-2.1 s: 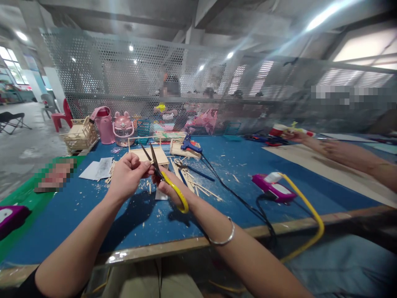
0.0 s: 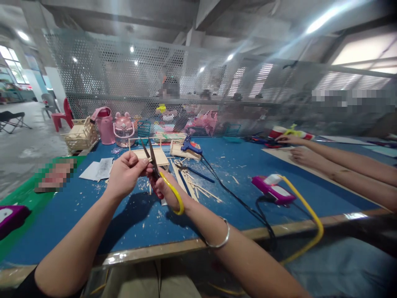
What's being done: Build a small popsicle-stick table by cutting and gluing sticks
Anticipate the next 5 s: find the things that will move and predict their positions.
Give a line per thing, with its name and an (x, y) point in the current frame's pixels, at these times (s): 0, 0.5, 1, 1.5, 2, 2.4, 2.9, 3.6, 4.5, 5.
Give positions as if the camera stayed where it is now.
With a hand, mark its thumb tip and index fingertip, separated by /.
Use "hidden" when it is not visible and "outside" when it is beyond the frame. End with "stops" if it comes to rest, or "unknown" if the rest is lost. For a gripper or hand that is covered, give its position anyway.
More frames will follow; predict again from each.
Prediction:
red and yellow handled scissors: (162, 180) (162, 178) (162, 179) (179, 164) (176, 165) (182, 163) (179, 167) (179, 167) (209, 181) (209, 181)
short thin wooden stick: (149, 161) (150, 163) (151, 164) (155, 166) (158, 170) (161, 167) (161, 168) (160, 170) (168, 174) (164, 183)
left hand: (151, 158)/(133, 164) (153, 161)/(134, 166) (153, 162)/(134, 167) (157, 164)/(140, 168) (160, 169)/(148, 170) (159, 164)/(161, 171) (162, 167)/(160, 174) (161, 166)/(160, 176) (164, 178)/(161, 189) (161, 182)/(158, 191)

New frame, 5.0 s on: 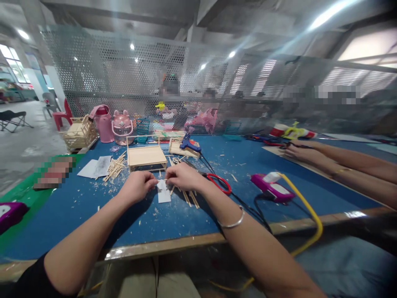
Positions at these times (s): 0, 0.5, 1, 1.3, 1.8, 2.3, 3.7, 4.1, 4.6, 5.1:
short thin wooden stick: (162, 180) (170, 168) (172, 172) (163, 182) (157, 181) (156, 181) (156, 172) (155, 174) (154, 177) (158, 180)
left hand: (159, 180)/(156, 188) (167, 198)/(167, 204) (165, 204)/(165, 208) (160, 194)/(158, 198) (156, 191)/(155, 197) (157, 190)/(153, 197) (154, 174)/(150, 184) (155, 175)/(152, 187) (149, 174)/(149, 184) (151, 179)/(150, 177)
right hand: (168, 181)/(165, 184) (168, 170)/(168, 174) (171, 178)/(166, 176) (164, 182)/(164, 184) (162, 182)/(164, 184) (161, 181)/(163, 182) (159, 177)/(160, 179) (155, 182)/(158, 187) (157, 178)/(159, 182) (161, 180)/(160, 181)

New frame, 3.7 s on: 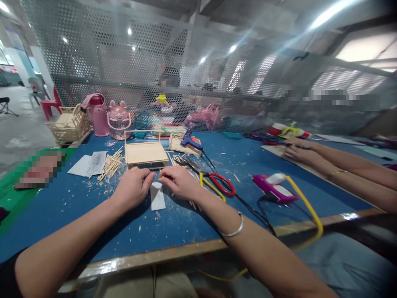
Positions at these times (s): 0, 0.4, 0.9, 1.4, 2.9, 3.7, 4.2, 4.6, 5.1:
short thin wooden stick: (156, 172) (155, 175) (154, 178) (158, 181) hidden hidden (158, 184) (157, 183) hidden
left hand: (155, 174)/(150, 185) (156, 176)/(152, 189) (149, 175)/(149, 185) (152, 180)/(150, 178) (159, 196)/(152, 195) (158, 196)/(155, 190) (158, 195)/(156, 188) (156, 182)/(154, 187) (158, 197)/(155, 187)
right hand: (160, 178)/(161, 180) (156, 183)/(158, 188) (158, 178)/(159, 182) (162, 181)/(161, 181) (160, 187)/(162, 189) (161, 188)/(161, 190) (162, 180)/(161, 185) (159, 181)/(158, 185) (162, 186)/(161, 188)

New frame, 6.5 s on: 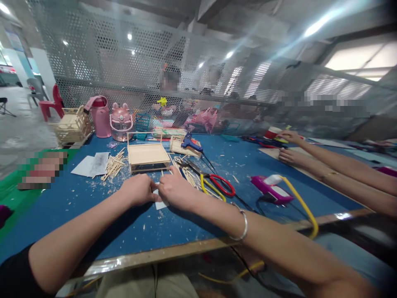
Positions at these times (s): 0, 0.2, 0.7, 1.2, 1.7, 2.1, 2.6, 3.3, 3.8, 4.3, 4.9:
left hand: (161, 198)/(155, 192) (161, 198)/(155, 193) (160, 198)/(154, 193) (160, 199)/(155, 190) (167, 183)/(159, 194) (165, 179)/(158, 189) (160, 191)/(157, 179) (160, 197)/(156, 188) stops
right hand: (160, 186)/(163, 190) (162, 186)/(164, 190) (161, 187)/(163, 190) (162, 182)/(161, 187) (162, 182)/(162, 186) (162, 180)/(159, 176) (161, 183)/(160, 186) stops

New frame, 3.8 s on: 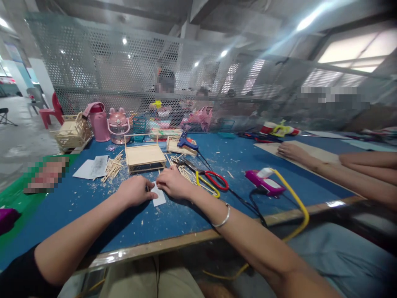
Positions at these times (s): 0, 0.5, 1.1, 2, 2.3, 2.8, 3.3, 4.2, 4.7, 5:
left hand: (157, 195)/(153, 188) (158, 196)/(154, 188) (158, 196)/(155, 189) (158, 185)/(152, 185) (157, 183)/(155, 187) (159, 181)/(159, 184) (158, 193)/(154, 186) (153, 194)/(152, 186) (154, 184)/(150, 179) (161, 198)/(157, 187)

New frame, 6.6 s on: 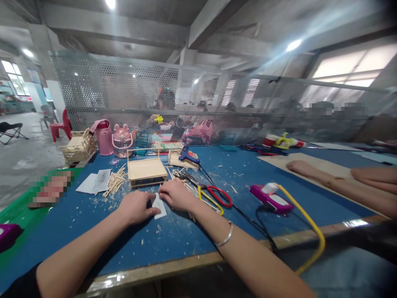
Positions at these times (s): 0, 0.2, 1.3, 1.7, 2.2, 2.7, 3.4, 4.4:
left hand: (159, 208)/(156, 198) (160, 210)/(156, 200) (161, 206)/(157, 199) (160, 191)/(160, 200) (159, 194)/(160, 193) (160, 204)/(154, 203) stops

